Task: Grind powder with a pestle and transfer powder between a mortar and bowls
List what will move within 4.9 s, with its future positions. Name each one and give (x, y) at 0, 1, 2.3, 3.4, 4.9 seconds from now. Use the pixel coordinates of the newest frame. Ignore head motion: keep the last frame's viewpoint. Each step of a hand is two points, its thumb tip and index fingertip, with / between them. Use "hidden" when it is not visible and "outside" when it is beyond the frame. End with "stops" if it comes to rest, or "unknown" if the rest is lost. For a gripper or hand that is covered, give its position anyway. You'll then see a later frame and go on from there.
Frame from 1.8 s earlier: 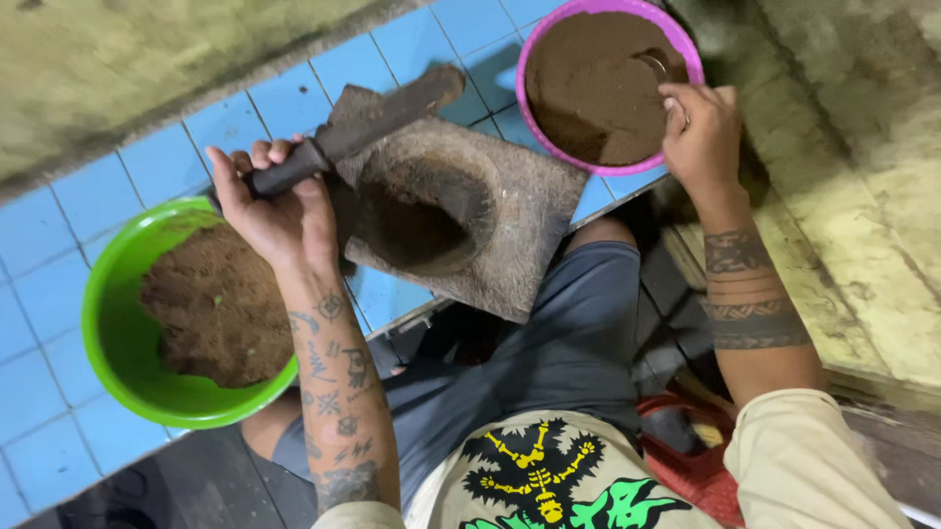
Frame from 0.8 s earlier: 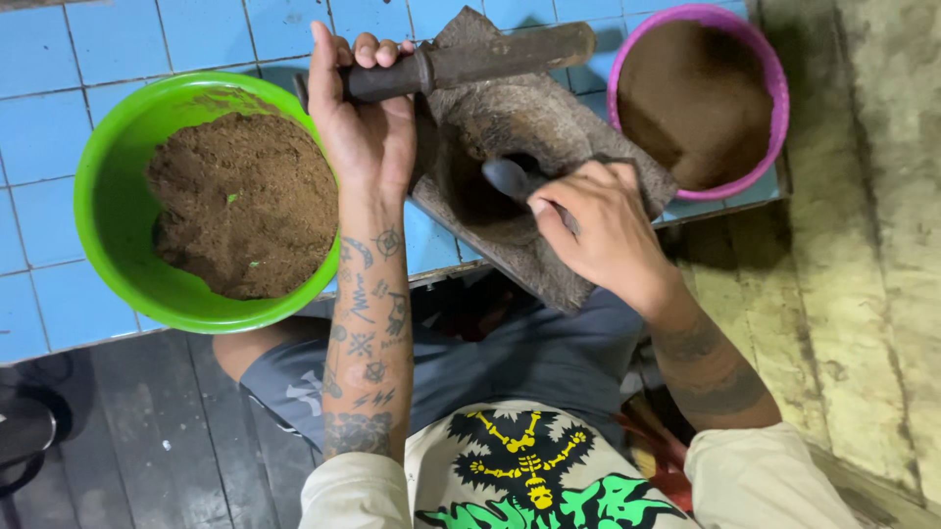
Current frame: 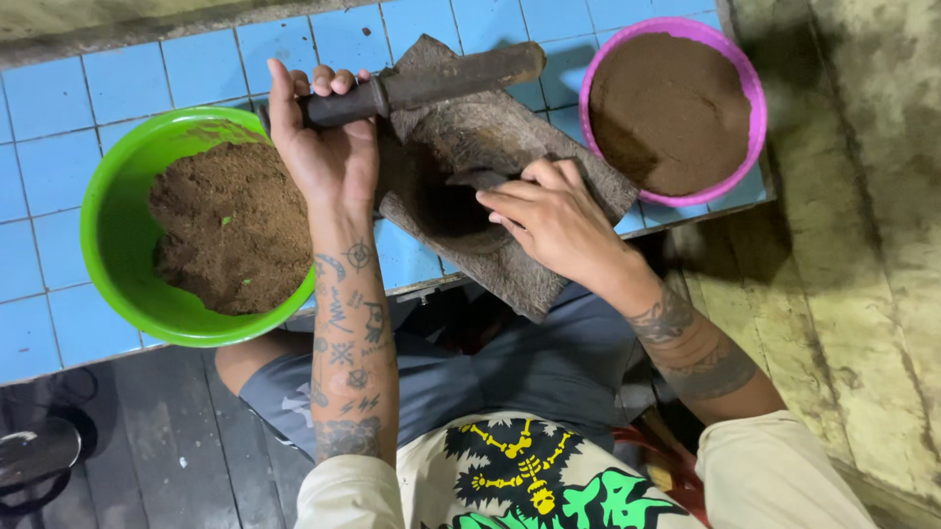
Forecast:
metal spoon: (503, 187) (475, 210) (778, 121) (476, 222) (507, 194)
right hand: (496, 218)/(482, 199) (471, 231)/(485, 257) (811, 138)/(785, 123) (494, 232)/(490, 242) (510, 210)/(503, 196)

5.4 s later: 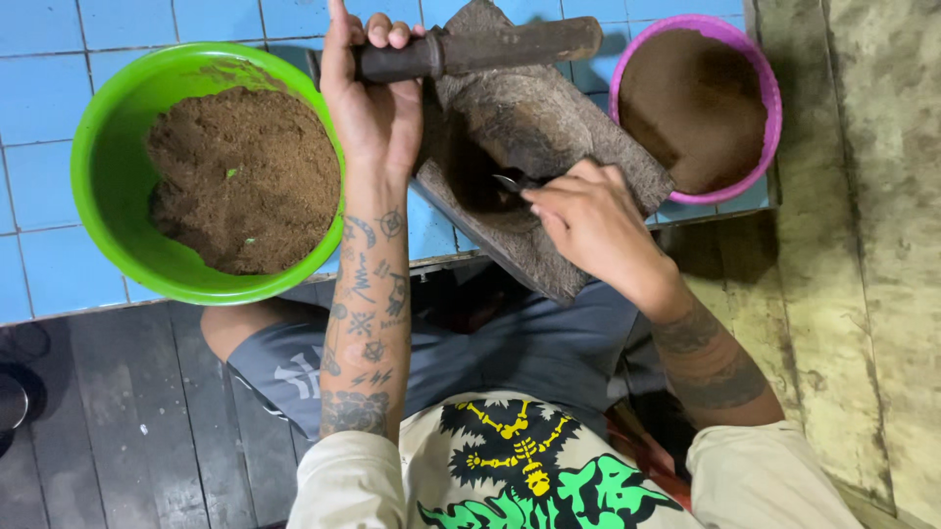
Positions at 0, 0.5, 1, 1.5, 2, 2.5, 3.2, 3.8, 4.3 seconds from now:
metal spoon: (523, 190) (533, 178) (527, 167) (521, 191) (519, 198) (679, 164) (775, 134) (548, 199) (516, 191)
right hand: (536, 201)/(524, 188) (543, 190)/(532, 179) (525, 194)/(516, 181) (532, 215)/(521, 218) (552, 195)/(518, 203) (743, 187)/(686, 178) (771, 164)/(762, 141) (566, 202)/(558, 201) (534, 208)/(520, 207)

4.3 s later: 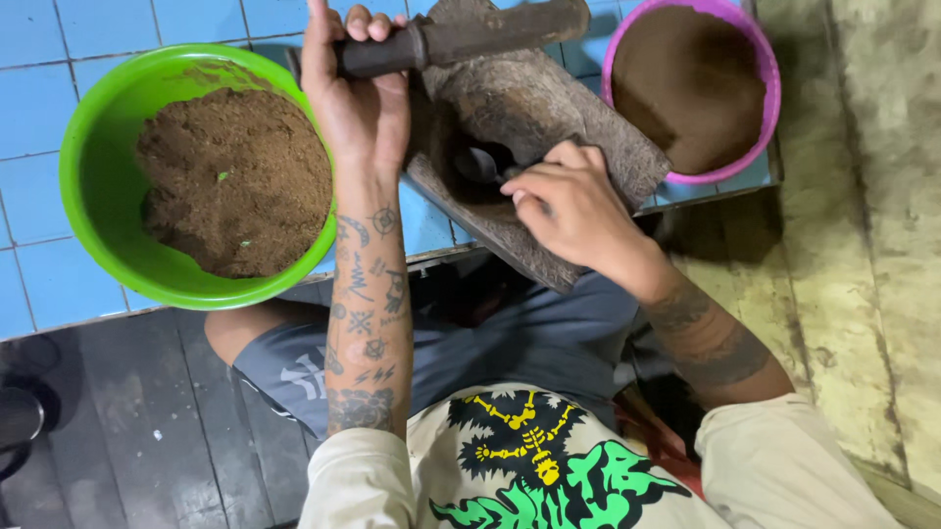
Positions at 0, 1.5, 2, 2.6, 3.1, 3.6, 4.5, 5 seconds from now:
dark wooden pestle: (441, 41) (449, 41) (445, 47) (440, 41) (442, 40) (444, 42) (439, 48) (466, 120)
metal spoon: (506, 179) (696, 116) (774, 112) (504, 187) (519, 175) (527, 181) (795, 125) (789, 108)
left hand: (311, 9)/(338, 37) (312, 7)/(334, 42) (311, 9)/(333, 43) (306, 3)/(331, 36) (311, 5)/(337, 38) (311, 5)/(335, 41) (294, 12)/(325, 54) (378, 69)/(382, 126)
right hand: (524, 195)/(511, 195) (771, 148)/(733, 138) (787, 134)/(771, 118) (526, 204)/(511, 200) (527, 194)/(518, 188) (566, 180)/(533, 180) (808, 148)/(789, 126) (788, 143)/(785, 120)

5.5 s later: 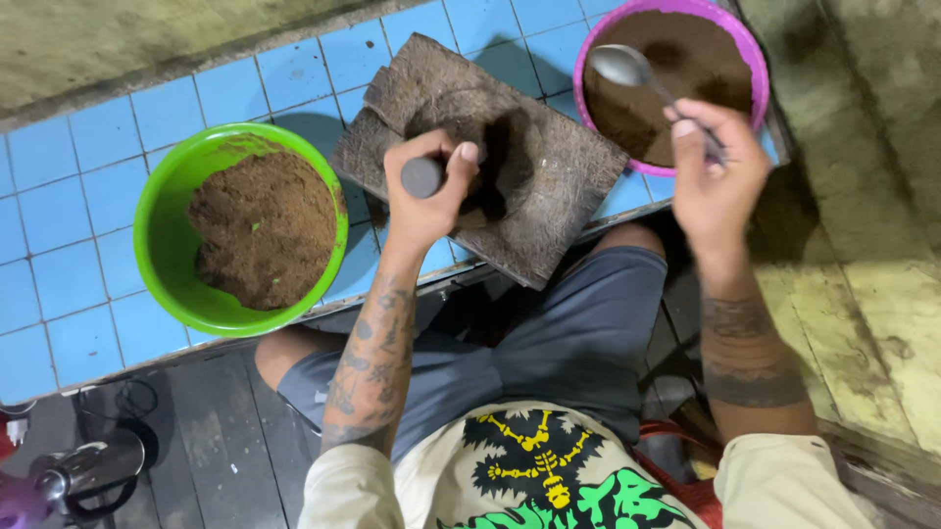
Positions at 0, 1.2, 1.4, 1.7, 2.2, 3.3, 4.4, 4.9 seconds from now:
dark wooden pestle: (445, 170) (449, 138) (461, 138) (490, 141) (512, 140) (560, 156) stops
metal spoon: (662, 97) (475, 34) (484, 28) (352, 55) (220, 244) (264, 229) (223, 262) (199, 262)
left hand: (471, 143)/(457, 180) (486, 139)/(488, 80) (500, 146)/(494, 69) (410, 127)/(359, 61) (203, 235)/(202, 238) (254, 227)/(265, 218) (202, 265)/(200, 272) (177, 268)/(174, 275)
right hand: (681, 123)/(676, 105) (463, 140)/(448, 120) (475, 139)/(459, 122) (458, 130)/(490, 90) (547, 111)/(585, 95) (628, 115)/(630, 118) stops

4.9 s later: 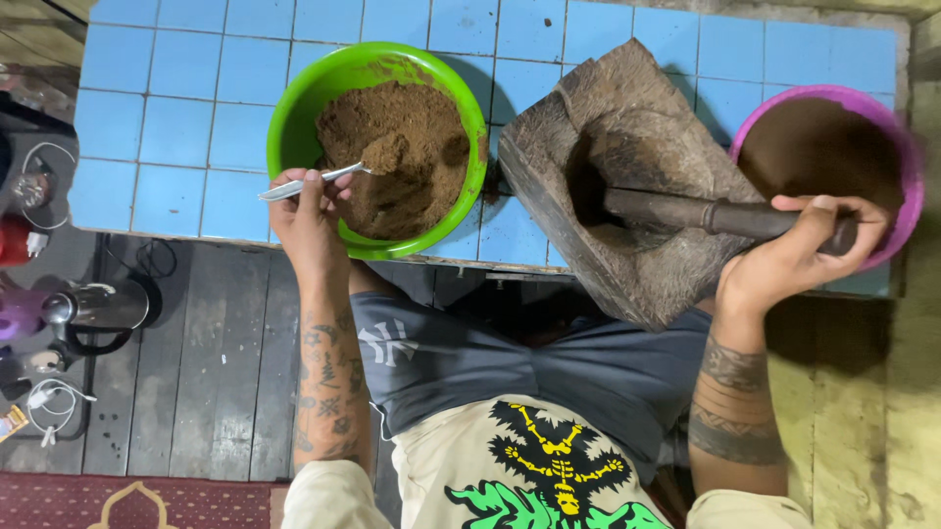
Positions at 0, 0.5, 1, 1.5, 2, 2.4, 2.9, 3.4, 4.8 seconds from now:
metal spoon: (332, 175) (329, 184) (571, 184) (470, 152) (341, 120) (373, 146) (379, 155) (364, 171) (610, 197)
left hand: (312, 172)/(306, 177) (309, 181)/(304, 185) (564, 177)/(568, 173) (441, 151)/(431, 151) (330, 120)/(331, 118) (376, 140)/(373, 139) (370, 151)/(366, 149) (349, 171)/(345, 170) (606, 173)/(616, 167)
right hand: (825, 206)/(828, 215) (817, 212)/(821, 216) (807, 202)/(812, 210) (814, 211)/(817, 219) (829, 216)/(802, 235) (831, 216)/(827, 221) (829, 218)/(836, 221) (830, 216)/(834, 217) (802, 211)/(804, 215)

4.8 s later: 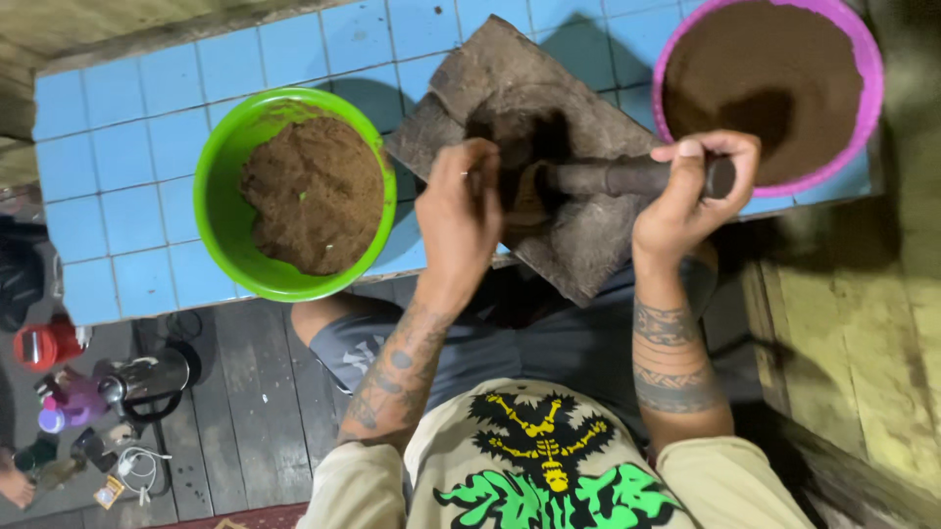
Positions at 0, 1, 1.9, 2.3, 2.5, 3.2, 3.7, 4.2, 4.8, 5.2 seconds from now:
metal spoon: (496, 182) (427, 174) (280, 232) (301, 202) (300, 205) (313, 205) (289, 207) (287, 214) (275, 216) (263, 204)
left hand: (485, 159)/(491, 151) (394, 178)/(400, 170) (263, 231)/(263, 229) (302, 199)/(303, 198) (297, 197)/(297, 196) (302, 201)/(300, 201) (275, 209)/(273, 208) (276, 216)/(271, 214) (260, 218)/(257, 217) (250, 199)/(242, 197)
right hand: (690, 144)/(695, 147) (702, 152)/(704, 155) (722, 149)/(724, 153) (707, 152)/(707, 158) (706, 153)/(707, 159) (708, 149)/(710, 156) (710, 150)/(708, 158) (715, 150)/(716, 155) (716, 147)/(715, 154) (707, 145)/(709, 153)

